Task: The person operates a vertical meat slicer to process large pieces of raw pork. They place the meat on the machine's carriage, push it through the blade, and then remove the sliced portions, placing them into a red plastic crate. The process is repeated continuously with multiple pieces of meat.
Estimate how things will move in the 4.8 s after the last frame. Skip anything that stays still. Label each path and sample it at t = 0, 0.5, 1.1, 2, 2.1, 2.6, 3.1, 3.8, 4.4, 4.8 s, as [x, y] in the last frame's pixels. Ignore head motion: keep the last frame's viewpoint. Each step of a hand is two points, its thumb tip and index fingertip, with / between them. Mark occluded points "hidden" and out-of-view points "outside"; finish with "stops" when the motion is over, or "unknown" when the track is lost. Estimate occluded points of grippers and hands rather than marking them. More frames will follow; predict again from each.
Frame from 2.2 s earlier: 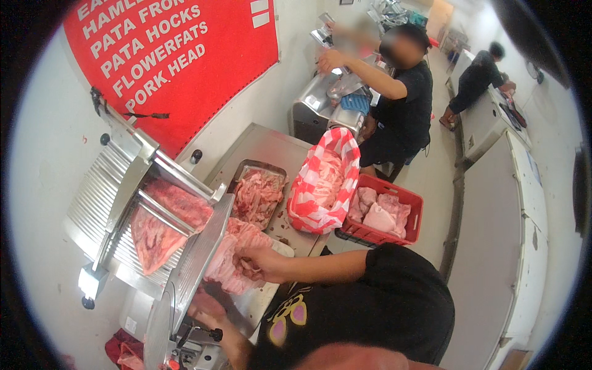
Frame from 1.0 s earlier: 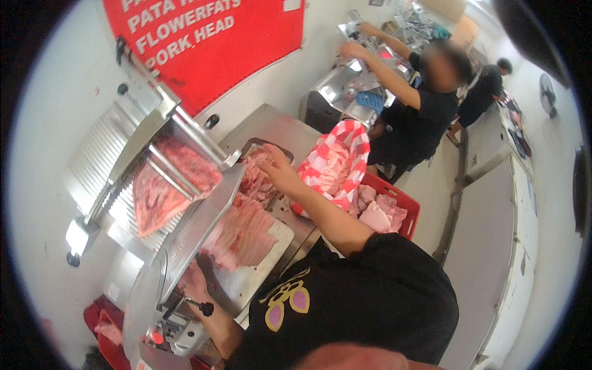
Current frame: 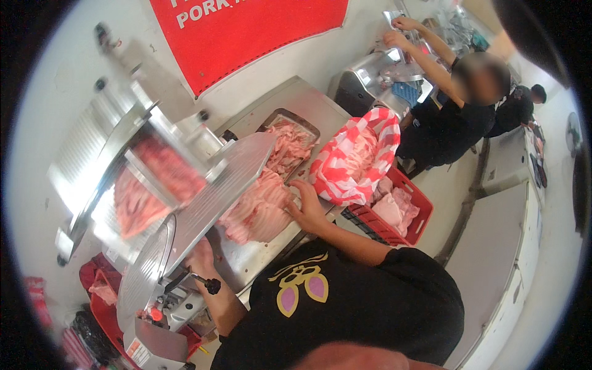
left hand: [179, 226]/[180, 216] [191, 228]/[185, 220] [178, 229]/[180, 221] [178, 228]/[181, 216] [179, 227]/[182, 215] [179, 228]/[184, 221] [176, 231]/[179, 218] [181, 228]/[184, 221] [179, 234]/[179, 219] unknown

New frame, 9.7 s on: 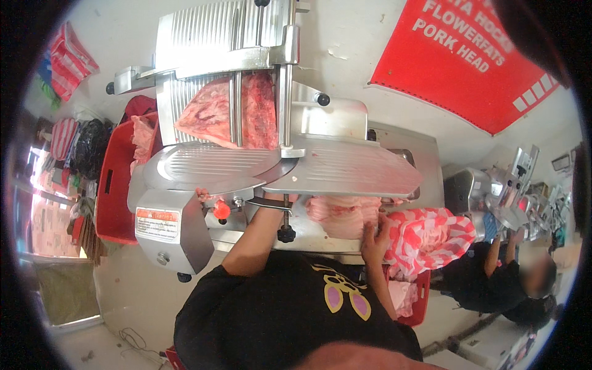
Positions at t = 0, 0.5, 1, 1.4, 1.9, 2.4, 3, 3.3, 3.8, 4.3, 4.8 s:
right hand: [369, 223]/[379, 215] [367, 224]/[377, 216] [368, 224]/[377, 216] [366, 224]/[376, 215] [367, 224]/[376, 217] [366, 223]/[375, 215] [328, 213]/[337, 187] [328, 207]/[337, 179] [327, 219]/[343, 191] [331, 215]/[343, 188] [332, 216]/[340, 187]

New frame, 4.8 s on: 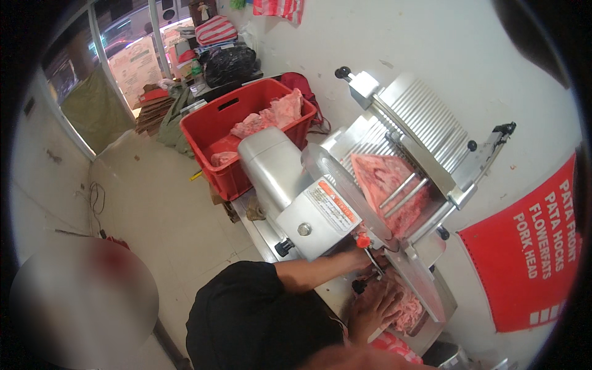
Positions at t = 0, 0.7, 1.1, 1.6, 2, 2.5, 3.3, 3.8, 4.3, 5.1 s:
bunch of thin pork slices: hidden hidden hidden hidden [349, 258] [345, 253] [349, 239] [357, 237] [362, 254] [346, 239]
left hand: [391, 254]/[396, 253] [390, 253]/[394, 251] [389, 249]/[394, 248] [380, 242]/[386, 241] [369, 227]/[376, 228] [360, 227]/[368, 228] [361, 223]/[366, 226] [369, 223]/[369, 230] [377, 233]/[382, 239] [360, 227]/[365, 228]
right hand: [363, 299]/[388, 286] [362, 298]/[388, 286] [362, 299]/[387, 285] [359, 305]/[386, 292] [372, 321]/[397, 320] [372, 321]/[391, 320] stops

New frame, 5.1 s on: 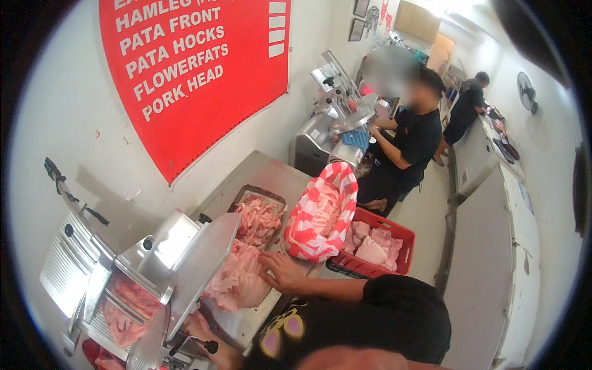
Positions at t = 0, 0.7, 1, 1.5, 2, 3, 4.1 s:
bunch of thin pork slices: [194, 319] [191, 308] [185, 300] [192, 302] [185, 303] [182, 305] [192, 309]
left hand: [178, 308]/[178, 302] [171, 302]/[176, 296] [174, 298]/[172, 290] [174, 293]/[181, 295] [177, 300]/[178, 304] [168, 301]/[173, 302] [171, 299]/[176, 296]

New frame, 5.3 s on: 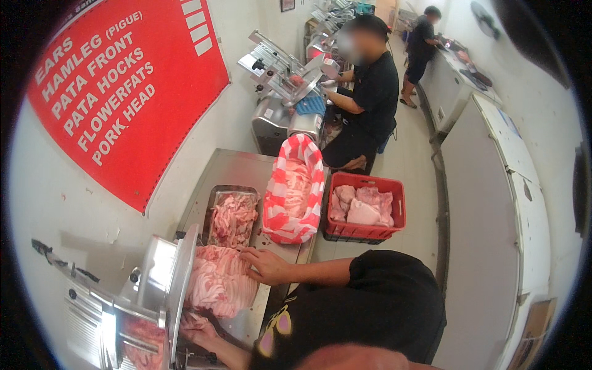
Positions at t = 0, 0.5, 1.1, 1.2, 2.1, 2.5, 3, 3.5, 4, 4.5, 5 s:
bunch of thin pork slices: [195, 322] [191, 320] [199, 318] [198, 322] [212, 324] [213, 291] stops
left hand: [176, 321]/[182, 322] [181, 322]/[189, 322] [178, 319]/[180, 311] [179, 324]/[182, 316] [195, 315]/[193, 311] [217, 288]/[207, 283] [180, 319]/[177, 310] [182, 319]/[183, 313] [215, 338]/[212, 336] [234, 335]/[231, 335] [239, 325]/[232, 325]
right hand: [249, 272]/[242, 257] [249, 272]/[243, 255] [249, 271]/[243, 256] [248, 273]/[241, 258] [255, 265]/[246, 250] [252, 266]/[243, 249] [230, 307]/[205, 287] [222, 313]/[200, 291] [192, 323]/[198, 329] [180, 309]/[187, 321] [179, 305]/[184, 316]

